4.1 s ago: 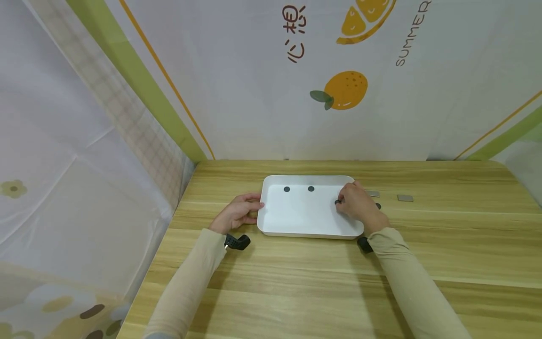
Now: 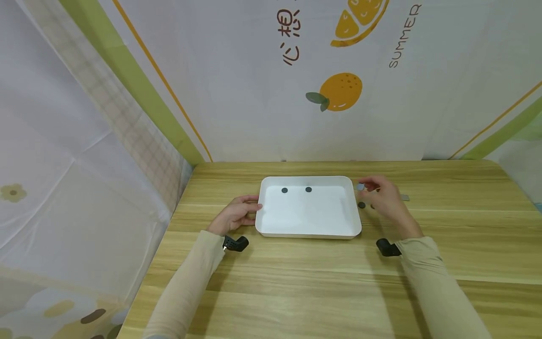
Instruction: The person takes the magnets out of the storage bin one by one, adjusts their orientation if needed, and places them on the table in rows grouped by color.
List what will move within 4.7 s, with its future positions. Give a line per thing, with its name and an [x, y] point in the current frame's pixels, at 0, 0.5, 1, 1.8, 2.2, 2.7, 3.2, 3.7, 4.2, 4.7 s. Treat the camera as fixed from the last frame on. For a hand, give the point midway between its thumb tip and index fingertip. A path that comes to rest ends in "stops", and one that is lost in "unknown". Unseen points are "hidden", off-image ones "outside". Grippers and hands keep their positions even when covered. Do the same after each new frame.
round black magnet: [361, 187] [374, 185] [385, 189] [388, 199] [387, 201] stops
right hand: [357, 187] [370, 185] [380, 187] [384, 202] stops

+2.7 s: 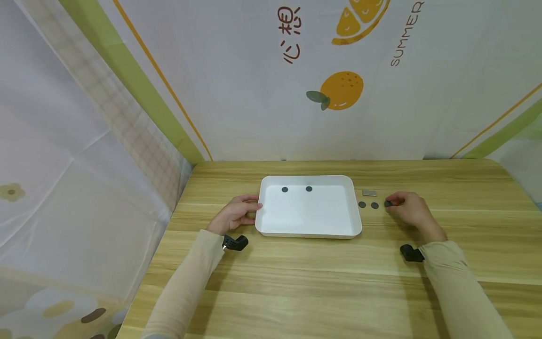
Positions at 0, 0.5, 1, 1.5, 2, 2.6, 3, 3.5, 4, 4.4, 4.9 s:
right hand: [383, 204] [383, 204] [383, 205] [383, 205] [384, 205] [384, 205] [383, 202] [375, 185] [350, 183] [327, 189] [315, 195]

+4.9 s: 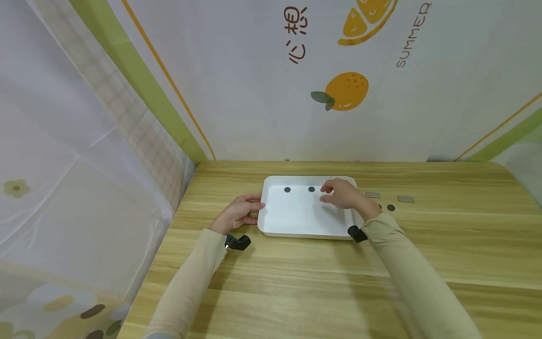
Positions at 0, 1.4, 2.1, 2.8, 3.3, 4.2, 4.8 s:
round black magnet: [312, 189] [311, 189] [315, 196] [317, 199] [318, 198] [321, 196] [321, 192]

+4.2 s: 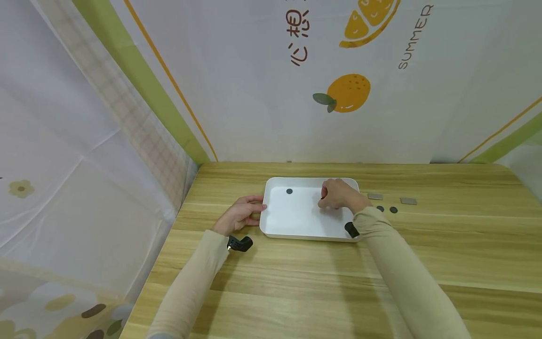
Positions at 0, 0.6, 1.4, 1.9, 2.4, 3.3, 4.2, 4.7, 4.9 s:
round black magnet: [323, 198] [323, 193] [329, 190] [334, 190] [341, 188] [357, 188] [375, 191] [390, 195] [396, 196]
right hand: [320, 203] [318, 197] [322, 194] [327, 194] [334, 192] [351, 191] [368, 193] [383, 197] [388, 198]

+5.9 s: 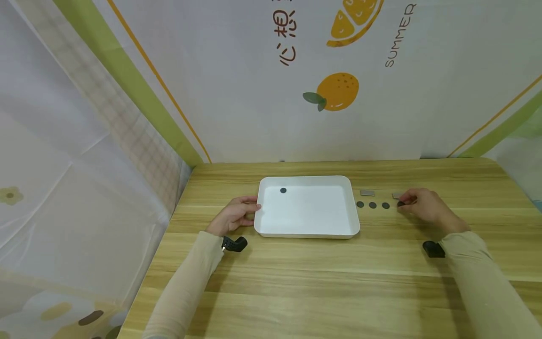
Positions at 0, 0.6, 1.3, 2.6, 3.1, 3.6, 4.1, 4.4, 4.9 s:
right hand: [395, 206] [394, 207] [393, 208] [394, 207] [383, 192] [357, 184] [327, 189] [316, 192] [300, 197]

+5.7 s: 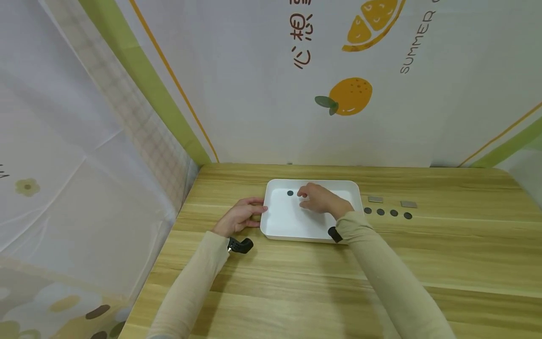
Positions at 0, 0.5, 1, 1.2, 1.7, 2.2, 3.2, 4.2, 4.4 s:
round black magnet: [290, 193] [290, 193] [290, 193] [290, 193] [290, 193] [290, 194] [298, 203] stops

